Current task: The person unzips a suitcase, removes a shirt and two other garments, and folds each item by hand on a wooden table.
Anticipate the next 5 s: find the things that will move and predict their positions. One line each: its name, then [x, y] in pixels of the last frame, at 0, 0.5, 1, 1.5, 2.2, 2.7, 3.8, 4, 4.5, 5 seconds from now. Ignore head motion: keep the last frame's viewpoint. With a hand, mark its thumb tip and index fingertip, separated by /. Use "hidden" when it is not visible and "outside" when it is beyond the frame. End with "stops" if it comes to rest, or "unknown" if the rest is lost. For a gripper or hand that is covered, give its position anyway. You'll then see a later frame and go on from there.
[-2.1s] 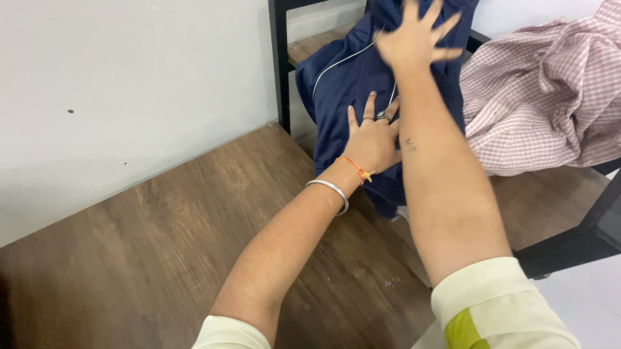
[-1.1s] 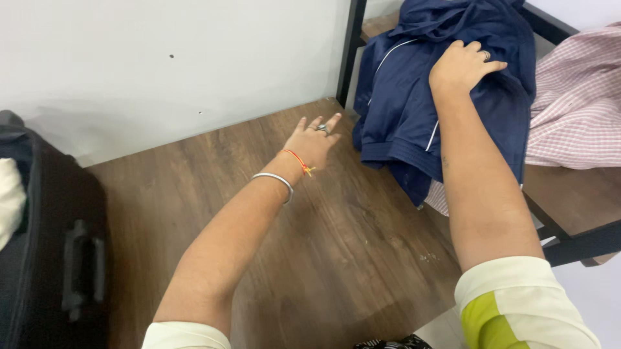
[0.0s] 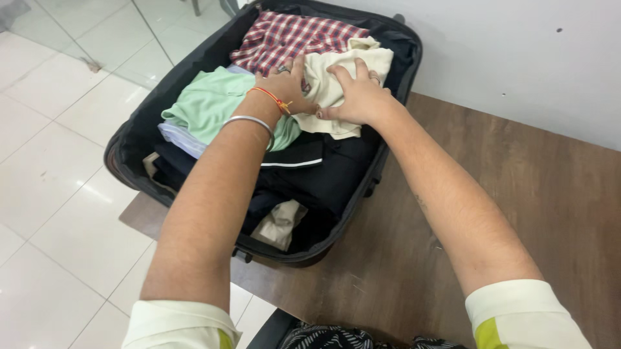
cream top with ruffled sleeves: [344, 85] [350, 82] [482, 124] [442, 159] [498, 187] [493, 187] [484, 205] [478, 191] stops
left hand: [318, 113]/[301, 53] [331, 107]/[304, 76] [398, 123]/[401, 80] [461, 178]/[445, 151] [483, 201]/[482, 178] [472, 197]/[471, 188] [501, 228]/[501, 216] [511, 235]/[508, 209] [506, 224]/[504, 221] [510, 211]/[508, 209]
right hand: [323, 119]/[331, 72] [339, 107]/[335, 89] [517, 148]/[520, 135] [472, 227]/[496, 202] [580, 230]/[602, 236] [533, 228]/[550, 201] [502, 236]/[511, 210] [525, 223]/[541, 203] [514, 222]/[525, 217] [510, 226]/[511, 222]

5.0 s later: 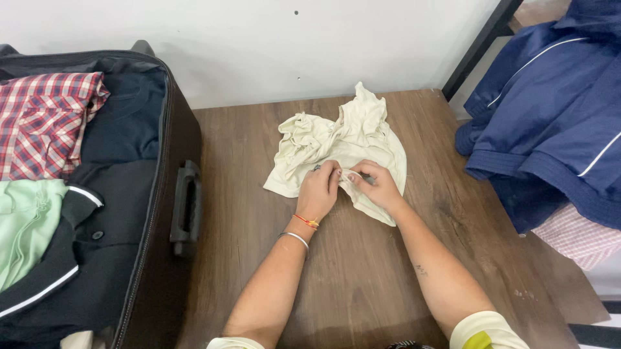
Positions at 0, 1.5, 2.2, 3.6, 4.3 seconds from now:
cream top with ruffled sleeves: [340, 151] [340, 169] [332, 172] [322, 187] [334, 180]
left hand: [339, 172]/[337, 170] [324, 174]/[326, 155] [313, 168]/[307, 150] [301, 168]/[292, 157] [314, 169]/[306, 160]
right hand: [351, 180]/[351, 176] [348, 184]/[354, 168] [346, 188]/[346, 169] [341, 194]/[346, 179] [360, 179]/[363, 164]

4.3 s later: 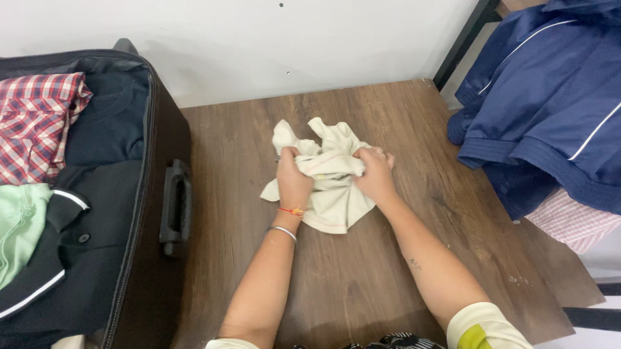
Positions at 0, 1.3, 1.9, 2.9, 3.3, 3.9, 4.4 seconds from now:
cream top with ruffled sleeves: [325, 174] [328, 194] [339, 174] [317, 179] [329, 220] [320, 113] [319, 139]
left hand: [304, 165]/[296, 155] [284, 153]/[316, 147] [295, 159]/[322, 149] [295, 143]/[286, 131] [320, 189]/[308, 180] [251, 126]/[241, 108] [269, 147]/[251, 143]
right hand: [352, 173]/[354, 158] [346, 179]/[339, 177] [413, 138]/[362, 126] [349, 163]/[355, 154] [356, 195]/[356, 186] [414, 124]/[424, 114] [382, 145]/[386, 136]

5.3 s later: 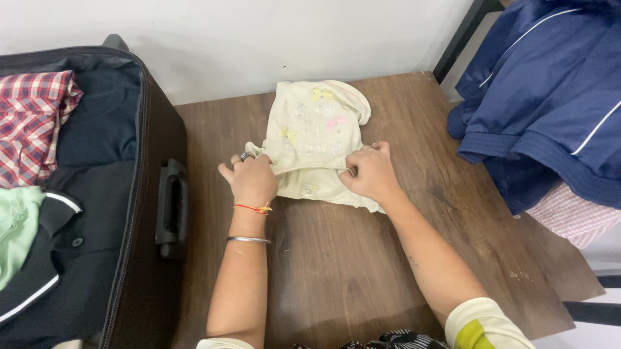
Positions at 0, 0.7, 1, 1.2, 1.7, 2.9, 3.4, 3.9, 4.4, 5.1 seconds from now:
cream top with ruffled sleeves: [316, 143] [317, 189] [313, 174] [303, 167] [299, 159] [315, 148] [317, 199] [314, 202] [315, 202] [322, 198]
left hand: [263, 176]/[265, 173] [313, 183]/[294, 171] [308, 174]/[291, 147] [268, 157]/[256, 136] [328, 223]/[320, 194] [210, 139]/[205, 121] [256, 198]/[251, 170] [278, 156]/[269, 141] [273, 163]/[264, 156] [267, 176]/[238, 142]
right hand: [345, 175]/[355, 174] [337, 172]/[337, 165] [350, 160]/[358, 138] [347, 163]/[358, 138] [341, 184]/[344, 149] [462, 115]/[455, 110] [405, 173]/[402, 167] [343, 163]/[358, 165] [364, 149]/[369, 154] [381, 140]/[393, 127]

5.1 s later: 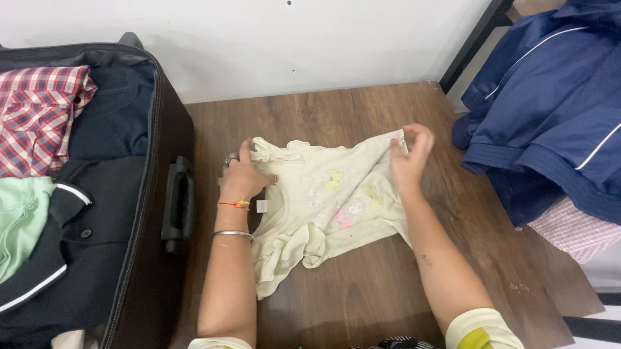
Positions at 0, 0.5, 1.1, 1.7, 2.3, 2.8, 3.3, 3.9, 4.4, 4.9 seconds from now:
cream top with ruffled sleeves: [328, 201] [349, 190] [374, 176] outside hidden hidden hidden hidden hidden [607, 83]
mint green garment: [21, 219] [21, 219] [21, 219] [21, 219] [21, 219] [21, 219] [5, 201] [58, 149] [310, 56] [345, 149]
left hand: [274, 176]/[246, 141] [279, 165]/[270, 161] [328, 156]/[333, 143] [345, 190]/[345, 174] [317, 115]/[313, 112] [26, 137]/[5, 122] [35, 163]/outside [30, 102]/outside [134, 122]/[103, 88] [284, 132]/[284, 116]
right hand: [389, 145]/[402, 132] [309, 211]/[303, 191] [349, 161]/[351, 161] outside [314, 110]/[325, 95] [44, 125]/[44, 100] [54, 169]/[38, 144] [28, 112]/[16, 105] [322, 33]/[324, 11] [356, 191]/[344, 170]

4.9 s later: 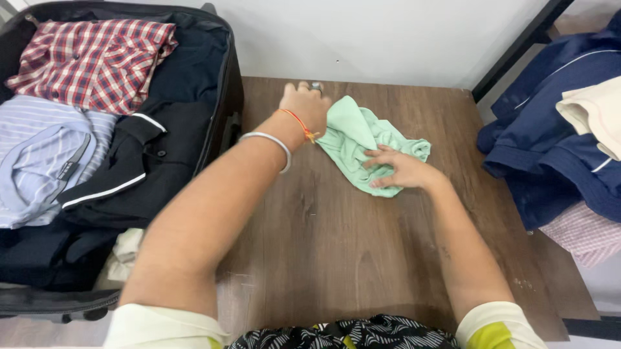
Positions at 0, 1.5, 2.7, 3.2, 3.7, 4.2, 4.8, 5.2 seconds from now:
mint green garment: [369, 147] [374, 143] [357, 140] [361, 140] [356, 140] [340, 139] [354, 144] [394, 149]
left hand: [318, 119]/[321, 106] [365, 162]/[361, 135] [289, 121]/[265, 121] [363, 155]/[360, 119] [361, 161]/[366, 141] [268, 127]/[282, 114] [298, 127]/[296, 121] [347, 149]/[330, 132]
right hand: [374, 184]/[366, 164] [387, 163]/[395, 141] [373, 165]/[379, 159] [383, 172]/[389, 168] [381, 161]/[387, 143] [363, 175]/[369, 155] [415, 167]/[406, 163] [453, 163]/[447, 160]

